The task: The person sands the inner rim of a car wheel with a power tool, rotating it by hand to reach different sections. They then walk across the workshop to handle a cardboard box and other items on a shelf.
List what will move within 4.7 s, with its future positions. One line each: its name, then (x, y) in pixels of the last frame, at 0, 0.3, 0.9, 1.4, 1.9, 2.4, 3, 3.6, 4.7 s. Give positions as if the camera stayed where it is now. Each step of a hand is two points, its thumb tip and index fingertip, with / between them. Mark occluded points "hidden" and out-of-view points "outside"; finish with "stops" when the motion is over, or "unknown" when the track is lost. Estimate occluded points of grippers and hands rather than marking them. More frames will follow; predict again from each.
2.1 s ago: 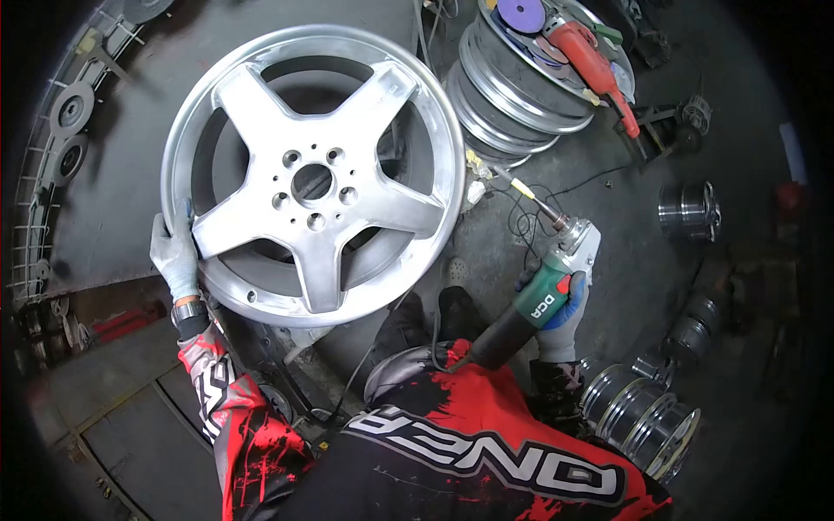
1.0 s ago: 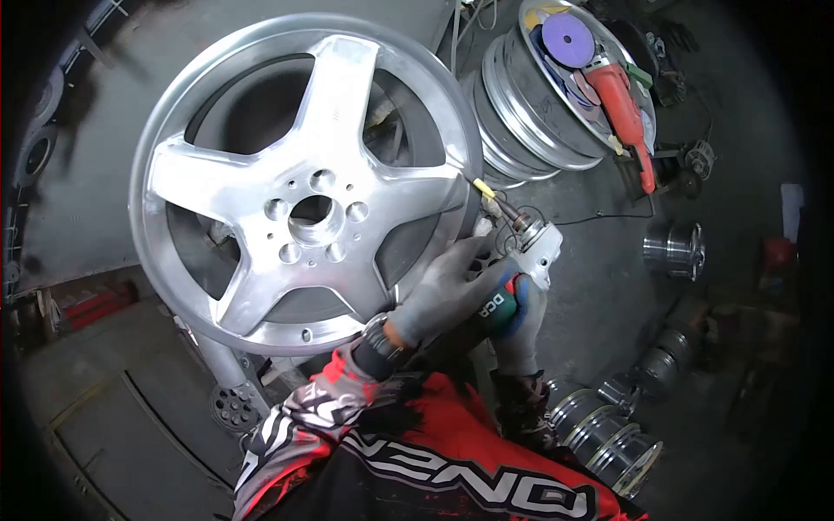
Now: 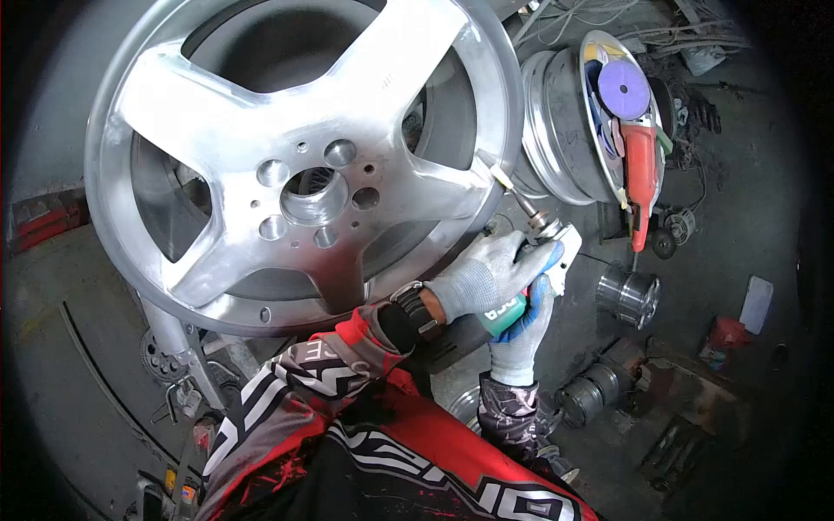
green DCA angle grinder: (508, 305) (504, 313) (508, 310) (506, 315) (509, 310) (514, 305) (503, 315) (494, 315) (487, 322)
left hand: (521, 270)/(541, 245) (517, 279)/(536, 251) (521, 279)/(540, 245) (516, 281)/(536, 250) (521, 273)/(542, 243) (519, 269)/(539, 237) (511, 280)/(530, 253) (515, 266)/(513, 251) (508, 286)/(513, 271)
right hand: (540, 280)/(526, 257) (530, 288)/(521, 263) (542, 281)/(527, 259) (529, 287)/(521, 265) (539, 284)/(527, 259) (539, 278)/(533, 260) (536, 287)/(519, 264) (530, 289)/(505, 267) (488, 302)/(492, 292)

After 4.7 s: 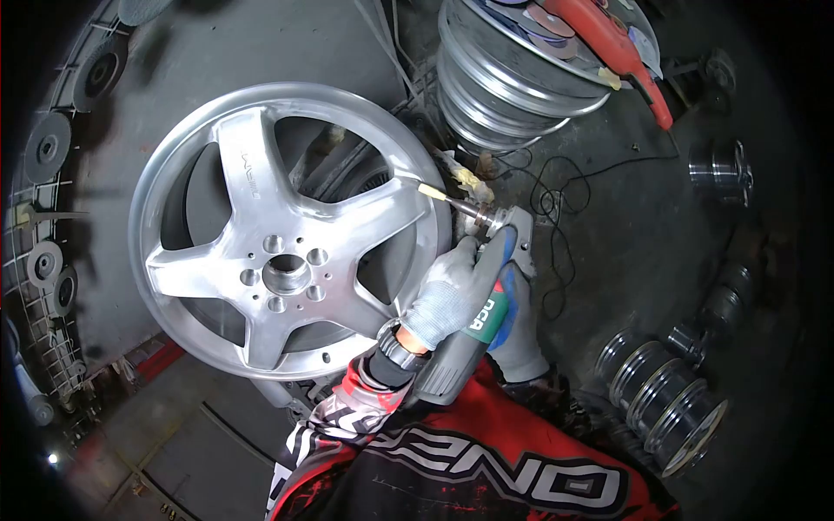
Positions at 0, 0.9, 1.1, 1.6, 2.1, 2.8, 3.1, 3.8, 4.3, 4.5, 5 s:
green DCA angle grinder: (483, 305) (478, 299) (475, 298) (478, 301) (485, 286) (499, 318) (482, 314) (489, 307) (503, 287) (507, 277) (513, 110)
left hand: (491, 259)/(497, 239) (484, 259)/(493, 218) (481, 257)/(490, 215) (477, 258)/(484, 217) (491, 245)/(493, 207) (513, 254)/(485, 257) (491, 265)/(496, 245) (495, 262)/(499, 238) (496, 232)/(501, 213) (506, 235)/(501, 208) (258, 384)/(248, 381)
right hand: (474, 285)/(480, 271) (487, 266)/(491, 245) (477, 274)/(484, 250) (475, 278)/(476, 252) (482, 264)/(492, 237) (498, 279)/(489, 264) (473, 290)/(476, 269) (469, 299)/(486, 263) (506, 252)/(499, 234) (519, 243)/(502, 221) (557, 29)/(452, 35)

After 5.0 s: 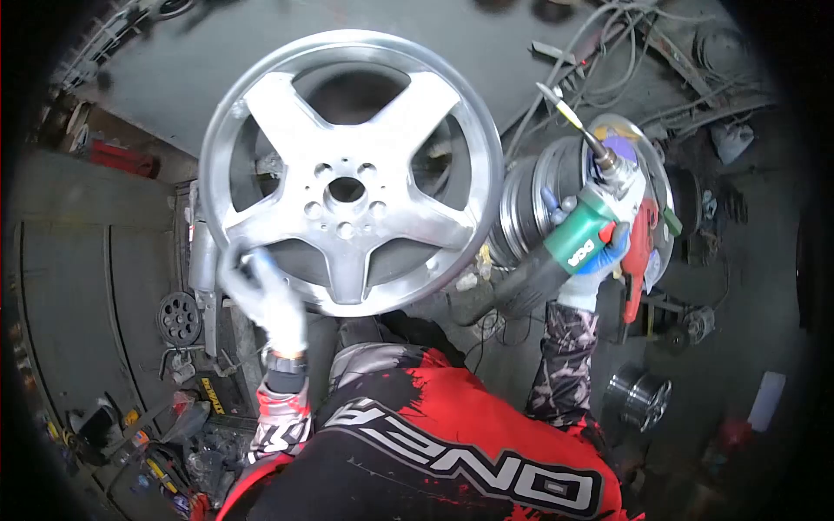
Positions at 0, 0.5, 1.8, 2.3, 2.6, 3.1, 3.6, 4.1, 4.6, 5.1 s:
silver five-spoke alloy wheel: (347, 186) (361, 200) (351, 196) stops
green DCA angle grinder: (576, 240) (525, 130) (462, 406) (434, 454) (425, 427) (456, 393) (500, 364) stops
left hand: (255, 248)/(240, 239) (244, 275)/(250, 269) (202, 231)/(201, 222) (372, 439)/(376, 428) (415, 411)/(431, 393) (473, 369)/(480, 359) (509, 332)/(512, 320) (507, 332)/(506, 326) (512, 330)/(509, 321) (504, 333)/(503, 319)
right hand: (628, 224)/(585, 184) (569, 94)/(515, 74) (506, 415)/(479, 374) (477, 470)/(466, 426) (464, 426)/(483, 395) (490, 387)/(500, 355) (524, 349)/(530, 311) (520, 348)/(525, 311) (523, 350)/(528, 310) (511, 351)/(523, 307)

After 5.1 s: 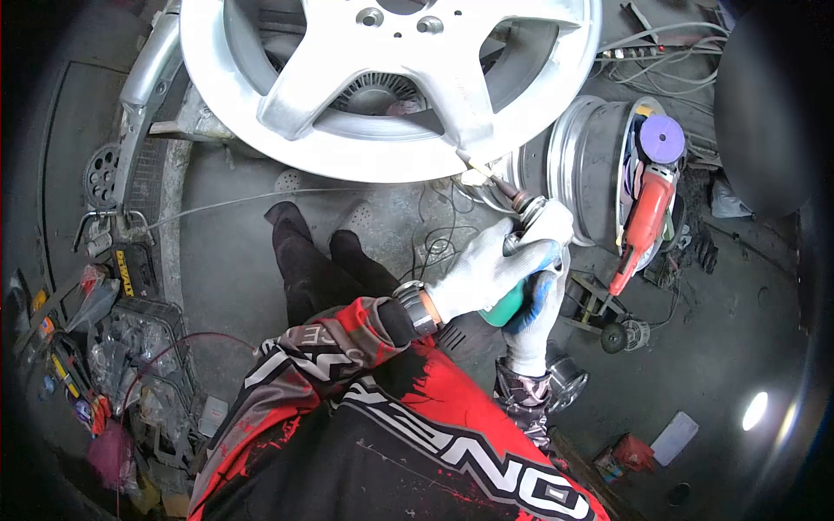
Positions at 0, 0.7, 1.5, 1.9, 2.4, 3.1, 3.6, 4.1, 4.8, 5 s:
green DCA angle grinder: (515, 284) (508, 286) (479, 273) (462, 270) (455, 268) (448, 268) (450, 269) (452, 271) (460, 274) (470, 275)
left hand: (543, 246)/(533, 232) (543, 250)/(526, 240) (513, 242)/(498, 231) (496, 238)/(490, 228) (492, 232)/(490, 225) (482, 229)/(481, 225) (485, 230)/(481, 227) (488, 234)/(479, 231) (498, 237)/(490, 228) (510, 241)/(501, 231)
right hand: (549, 273)/(553, 228) (544, 277)/(546, 232) (505, 267)/(524, 229) (495, 263)/(510, 227) (478, 254)/(516, 230) (472, 251)/(507, 226) (473, 254)/(503, 226) (480, 257)/(507, 229) (498, 259)/(508, 227) (513, 261)/(514, 230)

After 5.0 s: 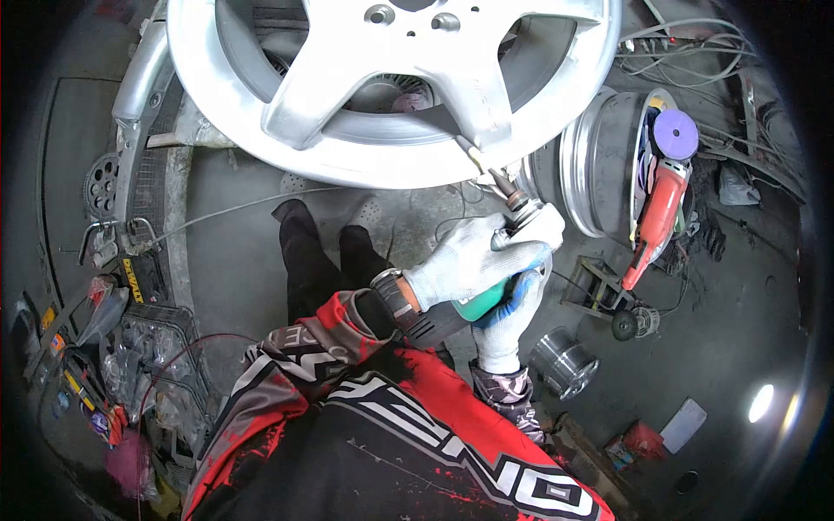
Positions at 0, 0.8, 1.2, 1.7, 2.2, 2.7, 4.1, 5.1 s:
green DCA angle grinder: (491, 283) (494, 286) (498, 285) (503, 287) (507, 288) (514, 288) (506, 282) (496, 283)
left hand: (532, 250)/(521, 237) (534, 255)/(523, 241) (539, 255)/(522, 241) (540, 257)/(520, 243) (545, 258)/(531, 239) (550, 257)/(531, 243) (542, 241)/(527, 239) (539, 242)/(512, 245)
right hand: (534, 269)/(533, 234) (534, 271)/(531, 232) (538, 270)/(535, 233) (543, 272)/(538, 234) (546, 271)/(540, 235) (553, 273)/(545, 237) (542, 260)/(550, 225) (540, 262)/(538, 228)

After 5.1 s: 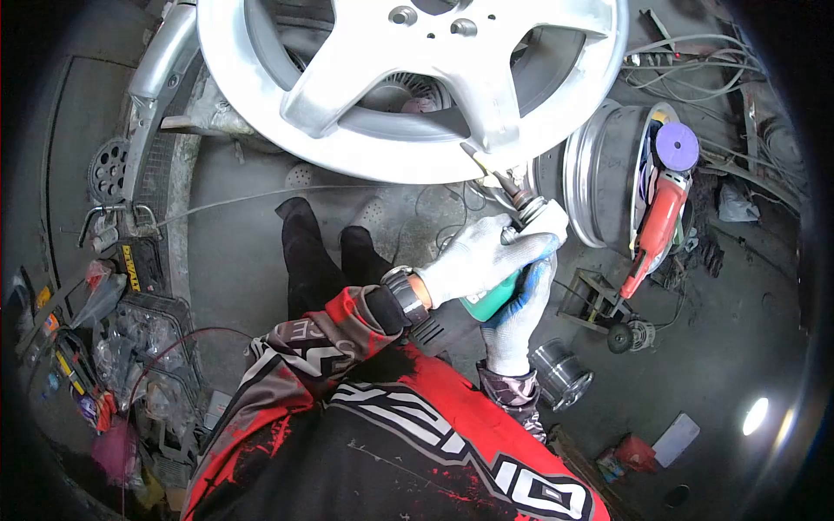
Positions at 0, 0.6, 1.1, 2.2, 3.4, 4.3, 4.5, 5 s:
green DCA angle grinder: (502, 280) (482, 276) (474, 271) (462, 273) stops
left hand: (545, 240)/(518, 244) (524, 235)/(520, 234) (516, 237)/(521, 224) (499, 227)/(499, 226) (509, 243)/(500, 232) (504, 245)/(498, 230) (517, 235)/(498, 237) (520, 238)/(504, 238)
right hand: (544, 261)/(543, 228) (517, 254)/(538, 229) (506, 245)/(537, 223) (484, 250)/(522, 227) (484, 252)/(519, 227) (486, 254)/(513, 227) (497, 254)/(522, 230) (494, 256)/(513, 229)

